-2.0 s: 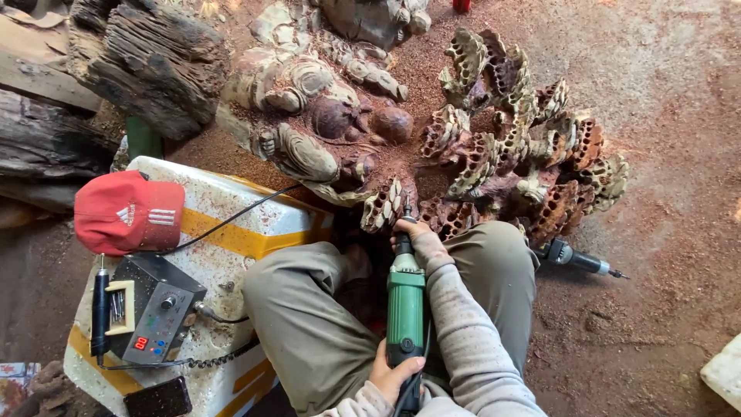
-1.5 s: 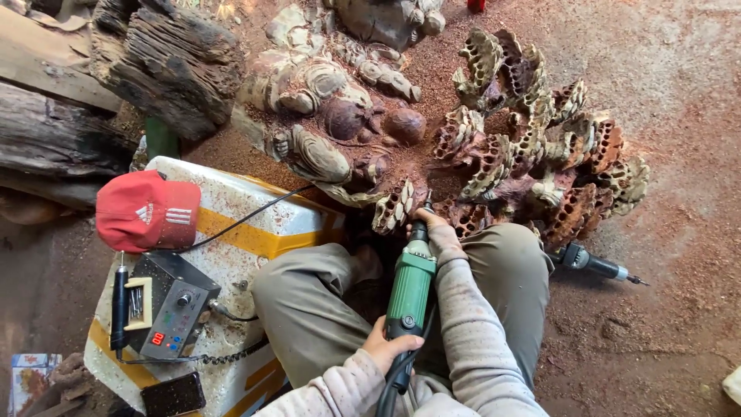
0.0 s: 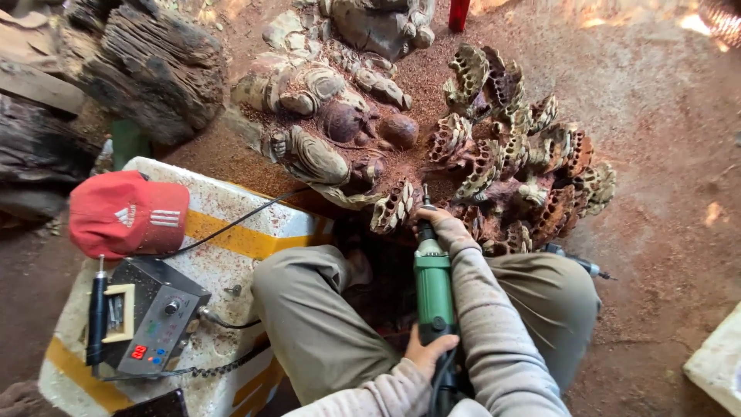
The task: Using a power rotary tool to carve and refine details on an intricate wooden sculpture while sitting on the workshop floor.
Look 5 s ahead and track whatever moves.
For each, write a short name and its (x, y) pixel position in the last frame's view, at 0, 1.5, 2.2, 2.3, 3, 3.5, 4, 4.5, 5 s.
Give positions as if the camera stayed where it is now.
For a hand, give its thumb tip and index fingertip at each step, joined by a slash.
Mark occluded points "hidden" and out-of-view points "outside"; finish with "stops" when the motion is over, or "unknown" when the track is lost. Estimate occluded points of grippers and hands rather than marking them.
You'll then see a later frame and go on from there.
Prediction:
left hand: (451, 342)/(437, 325) (463, 347)/(442, 328) (460, 341)/(438, 320) (461, 341)/(442, 323) (464, 337)/(443, 320) (469, 341)/(446, 324) (468, 345)/(443, 323) (471, 335)/(449, 321) (472, 335)/(447, 320)

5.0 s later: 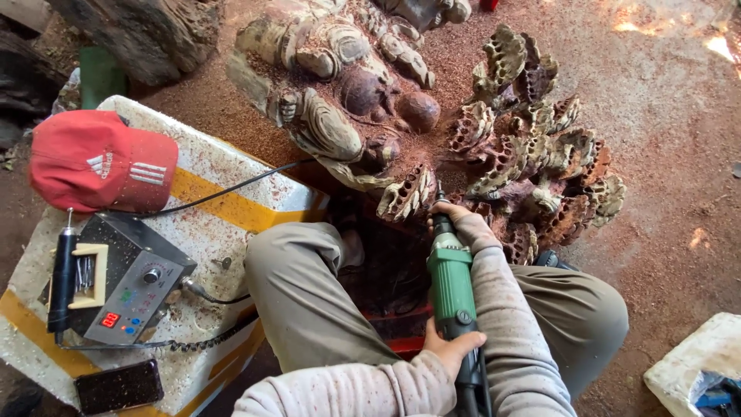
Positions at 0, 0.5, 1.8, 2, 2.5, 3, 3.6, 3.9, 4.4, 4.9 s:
green rotary grinder: (452, 278) (448, 282) (371, 271) (376, 267) (371, 286) (377, 294) (373, 302) (377, 299) (377, 298) (380, 290)
left hand: (477, 339)/(449, 319) (475, 345)/(447, 323) (355, 341)/(334, 300) (363, 338)/(338, 297) (351, 365)/(330, 316) (369, 365)/(352, 324) (369, 375)/(352, 334) (376, 370)/(358, 331) (376, 370)/(359, 331) (377, 362)/(357, 321)
right hand: (436, 209)/(437, 211) (432, 210)/(430, 209) (411, 207)/(404, 207) (415, 206)/(407, 205) (410, 207)/(403, 207) (400, 221)/(395, 223) (387, 227)/(394, 218) (388, 225)/(390, 221) (388, 224)/(391, 219) (396, 216)/(394, 216)

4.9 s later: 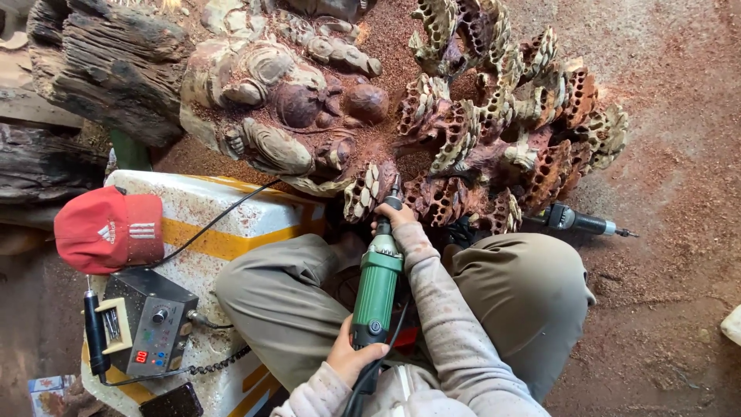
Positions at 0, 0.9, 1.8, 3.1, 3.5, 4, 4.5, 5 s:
green rotary grinder: (377, 283) (378, 280) (382, 279) (354, 324) (355, 315) (353, 308) (349, 288) (344, 275)
left hand: (381, 351)/(364, 314) (380, 348)/(364, 313) (388, 347)/(368, 312) (346, 397)/(330, 346) (344, 388)/(326, 337) (338, 382)/(324, 329) (339, 358)/(328, 312) (333, 342)/(317, 298)
right hand: (379, 209)/(380, 209) (380, 208)/(382, 205) (382, 207)/(383, 205) (376, 240)/(372, 243) (381, 234)/(376, 240) (381, 224)/(380, 225) (379, 210)/(374, 211) (380, 206)/(375, 206)

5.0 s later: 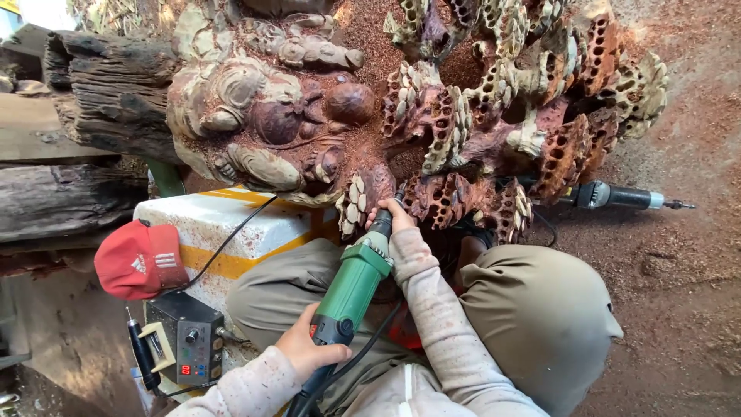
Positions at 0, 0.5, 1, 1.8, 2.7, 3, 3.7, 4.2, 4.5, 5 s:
left hand: (343, 354)/(329, 308) (339, 352)/(322, 303) (334, 353)/(319, 305) (339, 355)/(322, 305) (330, 347)/(317, 299) (328, 347)/(318, 300) (327, 360)/(316, 313) (333, 358)/(320, 311) (339, 364)/(324, 316) (337, 348)/(321, 303)

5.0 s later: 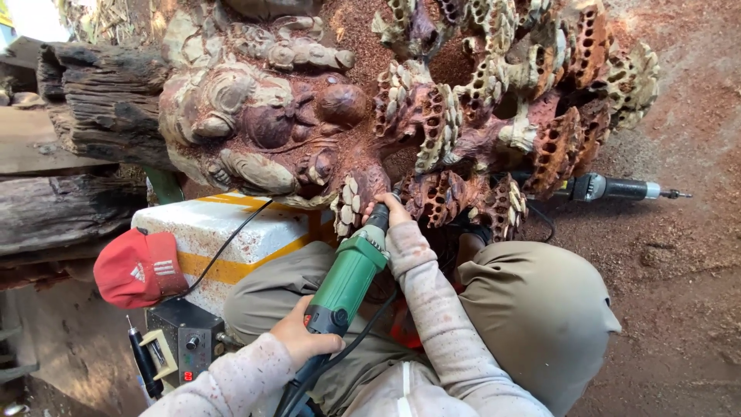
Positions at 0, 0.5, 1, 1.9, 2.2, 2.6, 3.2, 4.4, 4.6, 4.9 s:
green rotary grinder: (350, 273) (350, 276) (352, 277) (353, 296) (353, 302) (351, 302) (353, 301) (355, 318) (365, 324) (391, 327)
left hand: (337, 346)/(321, 302) (338, 346)/(319, 302) (345, 349)/(326, 307) (342, 371)/(330, 329) (340, 379)/(328, 334) (334, 376)/(325, 332) (335, 374)/(325, 329) (337, 396)/(331, 344) (357, 398)/(341, 343) (389, 400)/(369, 343)
right hand: (381, 196)/(378, 196) (377, 196)/(375, 195) (376, 196)/(377, 196) (378, 213)/(375, 214) (379, 220)/(376, 222) (381, 223)/(375, 227) (384, 221)/(380, 222) (382, 233)/(382, 230) (387, 234)/(392, 227) (408, 234)/(407, 231)

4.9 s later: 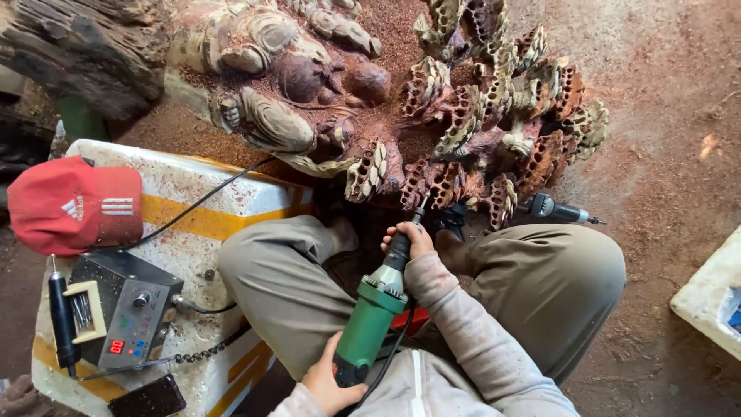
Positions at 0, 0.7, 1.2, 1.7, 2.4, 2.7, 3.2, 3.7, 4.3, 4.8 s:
green rotary grinder: (372, 315) (387, 285) (368, 257) (360, 247) (369, 251) (367, 253) (362, 241) (359, 235) (359, 238) (363, 249)
left hand: (360, 390)/(341, 331) (379, 351)/(362, 305) (351, 322)/(331, 274) (342, 309)/(323, 263) (365, 322)/(334, 271) (362, 324)/(330, 274) (350, 306)/(326, 257) (344, 300)/(321, 243) (343, 303)/(323, 249) (354, 316)/(327, 267)
right hand: (404, 227)/(402, 224) (408, 201)/(408, 202) (409, 185)/(404, 186) (407, 182)/(401, 182) (404, 182)/(398, 183) (402, 181)/(396, 183) (406, 181)/(401, 180) (408, 180)/(401, 178) (407, 181)/(402, 181) (404, 180)/(396, 180)

